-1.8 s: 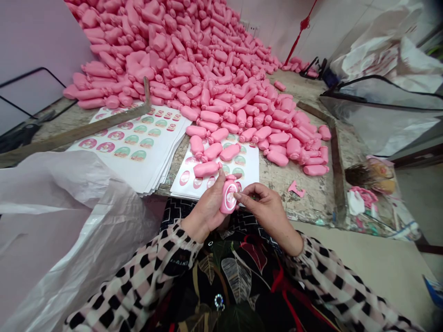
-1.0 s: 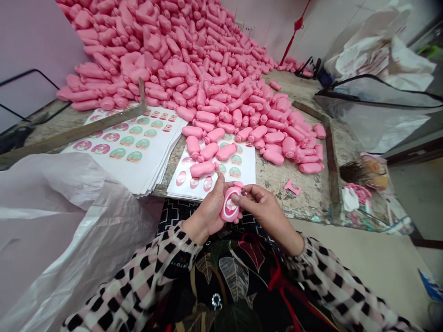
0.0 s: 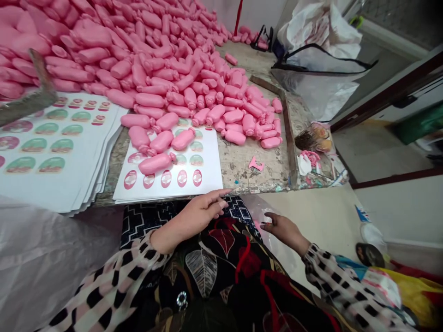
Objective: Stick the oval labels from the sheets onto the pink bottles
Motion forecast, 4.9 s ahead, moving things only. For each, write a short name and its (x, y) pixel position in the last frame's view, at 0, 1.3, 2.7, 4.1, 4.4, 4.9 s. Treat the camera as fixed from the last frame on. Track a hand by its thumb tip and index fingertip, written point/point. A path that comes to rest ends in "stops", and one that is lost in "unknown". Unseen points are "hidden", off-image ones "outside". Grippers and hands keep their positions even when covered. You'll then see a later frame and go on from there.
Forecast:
pink bottle: hidden (173, 185) (200, 202) (166, 195) (167, 195) (165, 199)
pink oval label: (197, 178) (197, 178) (197, 178) (166, 197) (166, 196) (167, 204)
left hand: (227, 205)/(233, 192) (175, 169)/(184, 164) (192, 208)/(203, 186) (150, 171)/(178, 173) (150, 171)/(180, 172) (172, 190)/(181, 180)
right hand: (262, 224)/(263, 218) (199, 183)/(195, 182) (203, 177)/(207, 180) (174, 194)/(184, 195) (173, 193)/(183, 194) (186, 196)/(195, 191)

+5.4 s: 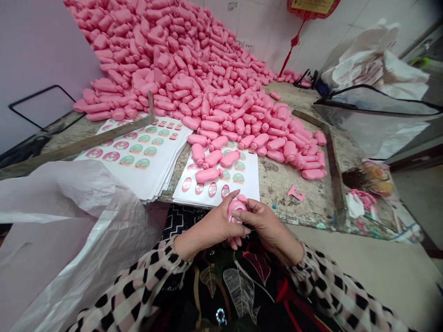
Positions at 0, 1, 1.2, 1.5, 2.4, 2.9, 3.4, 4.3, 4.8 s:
pink bottle: (207, 175) (215, 178) (212, 180) (205, 198) (226, 216) hidden hidden (203, 209) (202, 212)
pink oval label: (225, 191) (225, 191) (225, 191) (225, 191) (225, 191) (224, 191) (228, 183) (202, 211) (205, 218)
left hand: (250, 233)/(242, 196) (218, 186)/(217, 174) (220, 189)/(215, 177) (214, 206)/(212, 194) (219, 219)/(234, 200) (216, 220)/(233, 202) (216, 221)/(232, 202) (192, 187)/(213, 189) (211, 202)/(216, 195)
right hand: (238, 212)/(235, 209) (283, 227)/(274, 223) (251, 198)/(247, 198) (238, 188)/(237, 187) (232, 191)/(235, 195) (229, 189)/(235, 191) (234, 181)/(240, 186) (209, 208)/(217, 211) (216, 210)/(221, 211)

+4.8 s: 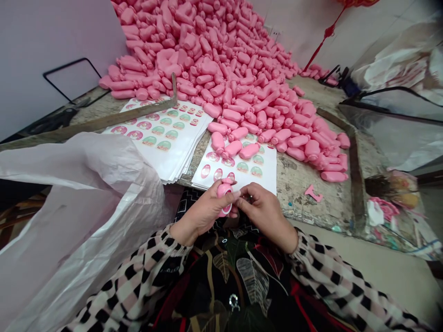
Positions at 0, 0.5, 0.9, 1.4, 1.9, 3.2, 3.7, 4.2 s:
pink bottle: (224, 197) (231, 200) (275, 207) hidden hidden hidden hidden hidden
pink bottle: (218, 143) (218, 143) (218, 143) (218, 144) (214, 158) (228, 205) (218, 204) (206, 202)
pink oval label: (226, 204) (231, 205) (276, 210) hidden hidden hidden hidden hidden
left hand: (235, 188)/(237, 183) (245, 219)/(236, 181) (242, 194)/(243, 171) (216, 149)/(222, 145) (226, 141)/(221, 145) (227, 206)/(238, 188) (226, 205)/(238, 187) (208, 182)/(219, 178)
right hand: (236, 198)/(240, 200) (239, 208)/(236, 199) (276, 209)/(274, 199) (303, 269)/(300, 265) (273, 206)/(264, 202) (240, 180)/(240, 182) (236, 171)/(241, 175) (240, 173)/(245, 178)

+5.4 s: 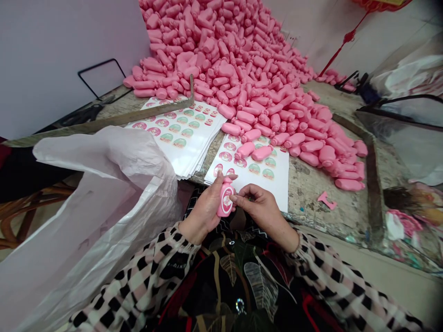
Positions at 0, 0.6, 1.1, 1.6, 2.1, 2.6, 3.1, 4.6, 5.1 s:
pink bottle: (225, 198) (232, 203) (257, 204) hidden hidden hidden hidden hidden hidden
pink bottle: (262, 153) (262, 153) (262, 153) (262, 153) (262, 153) (260, 159) (264, 171) (227, 198) (227, 199)
pink oval label: (227, 199) (232, 206) (256, 210) hidden hidden hidden hidden hidden hidden
left hand: (220, 173)/(237, 175) (227, 179)/(232, 173) (262, 215)/(257, 189) (260, 218)/(264, 204) (259, 218)/(262, 207) (244, 216)/(247, 203) (242, 213)/(245, 203) (226, 200)/(233, 183) (224, 200)/(237, 183)
right hand: (234, 197)/(238, 201) (236, 196)/(236, 200) (262, 205)/(257, 208) unknown

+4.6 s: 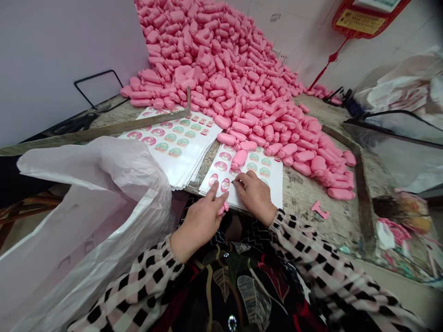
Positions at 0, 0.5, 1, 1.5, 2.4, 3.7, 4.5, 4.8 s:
pink bottle: (223, 208) (223, 210) (224, 211) (223, 212) (217, 208) (283, 216) hidden hidden
pink oval label: (225, 184) (225, 184) (225, 185) (236, 185) (219, 209) (283, 219) hidden hidden
left hand: (221, 211)/(229, 193) (220, 211)/(232, 194) (221, 211)/(235, 192) (220, 212)/(233, 194) (210, 181)/(230, 191) (252, 234)/(249, 206) (241, 223)/(241, 211) (229, 220)/(230, 206)
right hand: (237, 181)/(237, 182) (236, 185)/(236, 187) (231, 184)/(235, 188) (242, 182)/(247, 186) (227, 207)/(233, 208) (286, 217)/(287, 210) (276, 187)/(273, 187) (246, 165)/(241, 158)

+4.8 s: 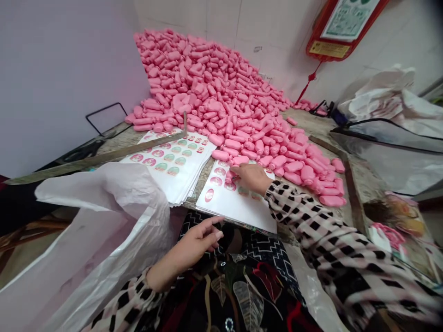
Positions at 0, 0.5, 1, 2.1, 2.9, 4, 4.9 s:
pink bottle: (233, 173) (219, 207) (203, 214) (211, 220) (213, 222) (204, 219) (207, 226)
pink oval label: (209, 195) (209, 195) (209, 195) (209, 195) (209, 196) (206, 219) (207, 229)
left hand: (223, 233)/(225, 220) (215, 205)/(217, 196) (211, 217)/(208, 203) (209, 224)/(215, 206) (209, 224)/(217, 204) (196, 199)/(213, 202) (200, 203)/(221, 208)
right hand: (239, 179)/(234, 172) (222, 207)/(221, 209) (221, 192)/(220, 193) (220, 192)/(220, 193) (214, 195)/(219, 198) (214, 218)/(221, 219) (215, 227)/(222, 222)

